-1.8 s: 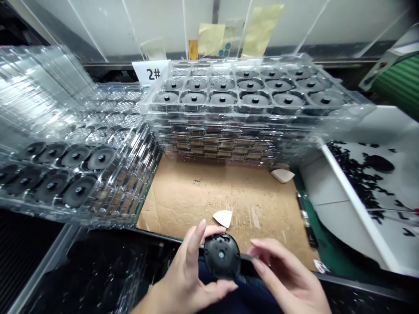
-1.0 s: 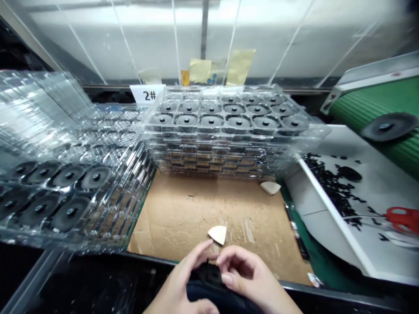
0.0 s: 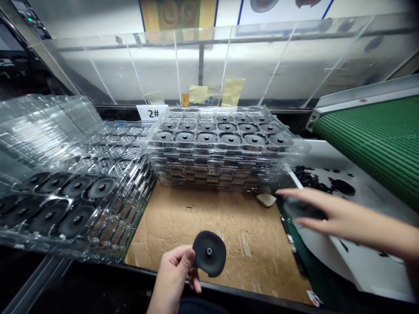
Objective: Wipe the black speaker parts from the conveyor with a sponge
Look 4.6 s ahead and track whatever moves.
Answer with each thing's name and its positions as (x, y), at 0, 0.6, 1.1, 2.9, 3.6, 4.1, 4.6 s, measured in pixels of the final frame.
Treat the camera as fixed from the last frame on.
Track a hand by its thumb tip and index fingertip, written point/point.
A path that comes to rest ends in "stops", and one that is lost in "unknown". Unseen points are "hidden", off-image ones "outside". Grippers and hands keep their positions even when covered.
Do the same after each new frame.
black oval speaker part: (209, 252) (181, 179) (207, 117) hidden (208, 120) stops
black oval speaker part: (303, 210) (229, 203) (229, 202) hidden outside (181, 237) (188, 235)
left hand: (195, 245)/(203, 260) (185, 165)/(179, 177) (222, 98)/(210, 109) unknown
right hand: (289, 205)/(279, 186) (221, 208)/(219, 193) (220, 208)/(218, 194) unknown

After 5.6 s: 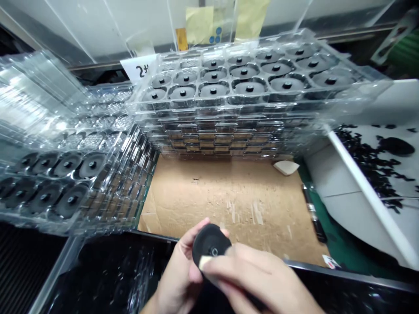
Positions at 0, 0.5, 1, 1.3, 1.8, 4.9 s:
black oval speaker part: (212, 250) (209, 243) (206, 237) (205, 234) (204, 231) (213, 258)
cream wedge-shaped sponge: (207, 263) (213, 229) (225, 210) (234, 231) (246, 222) (213, 229)
right hand: (226, 268)/(206, 260) (220, 243)/(206, 244) (226, 217)/(215, 205) (234, 229)/(229, 222) (247, 228)/(242, 218) (222, 247)/(200, 236)

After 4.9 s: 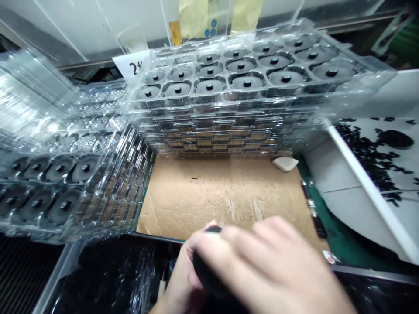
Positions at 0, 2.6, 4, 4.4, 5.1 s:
black oval speaker part: (213, 263) (225, 275) (214, 281) (208, 273) (200, 258)
cream wedge-shaped sponge: (211, 235) (233, 243) (203, 242) (229, 242) (210, 264)
left hand: (200, 241)/(221, 235) (208, 263)/(217, 247) (206, 278)/(225, 254) (201, 278)/(212, 239) unknown
right hand: (220, 254)/(198, 242) (243, 260)/(214, 261) (231, 251)/(208, 251) (240, 250)/(226, 244) (222, 280)/(199, 275)

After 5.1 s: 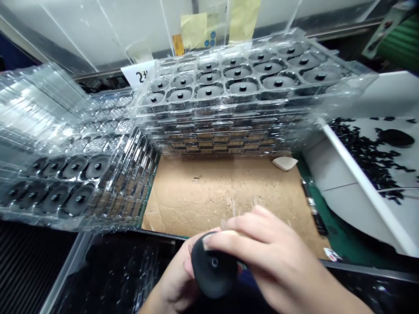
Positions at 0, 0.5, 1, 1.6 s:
black oval speaker part: (201, 244) (197, 237) (201, 232) (211, 246)
cream wedge-shaped sponge: (208, 243) (227, 221) (190, 238) (238, 218)
right hand: (218, 254)/(199, 254) (236, 222)/(223, 215) (207, 255)/(187, 245) (242, 227)/(233, 222)

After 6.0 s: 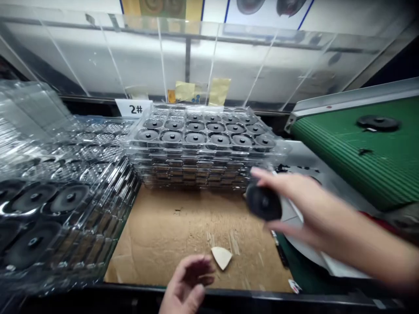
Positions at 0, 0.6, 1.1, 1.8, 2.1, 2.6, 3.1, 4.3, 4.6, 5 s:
black oval speaker part: (264, 201) (203, 277) (206, 279) (198, 271) (192, 271) (190, 270) (209, 285) outside outside (214, 310)
cream wedge-shaped sponge: (222, 257) (222, 257) (222, 257) (222, 257) (217, 257) (226, 239) (211, 267) (210, 312) (208, 270) (224, 268)
left hand: (198, 286)/(201, 260) (190, 299)/(199, 245) (190, 299)/(202, 244) (183, 283)/(193, 249) (180, 279)/(185, 251) (177, 272)/(183, 246) (199, 283)/(202, 257) unknown
right hand: (265, 216)/(255, 167) (214, 310)/(217, 248) outside/(223, 242) (227, 284)/(226, 250) (214, 265)/(212, 248) (226, 240)/(223, 231) (225, 272)/(214, 256) outside (222, 282)/(205, 275) (223, 278)/(218, 263)

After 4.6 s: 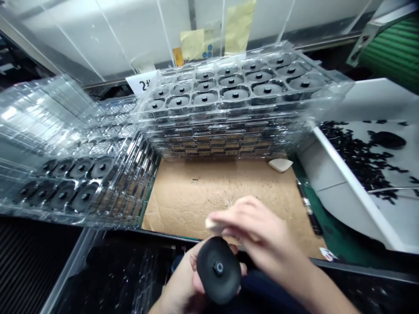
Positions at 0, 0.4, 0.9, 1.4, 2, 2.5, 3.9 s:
black oval speaker part: (219, 270) (218, 256) (219, 251) (208, 243) (210, 242) (213, 265) (205, 256)
cream wedge-shaped sponge: (215, 225) (242, 229) (212, 252) (232, 234) (206, 238) (199, 250) (181, 240)
left hand: (207, 281)/(226, 242) (205, 267)/(219, 228) (214, 258)/(218, 227) (197, 251)/(205, 221) (206, 241)/(208, 220) (214, 252)/(221, 238) (197, 249)/(213, 221)
right hand: (228, 235)/(210, 229) (240, 237)/(236, 225) (254, 270)/(223, 258) (238, 227)/(230, 221) (212, 243)/(194, 237) (223, 253)/(200, 253) (219, 241)/(197, 235)

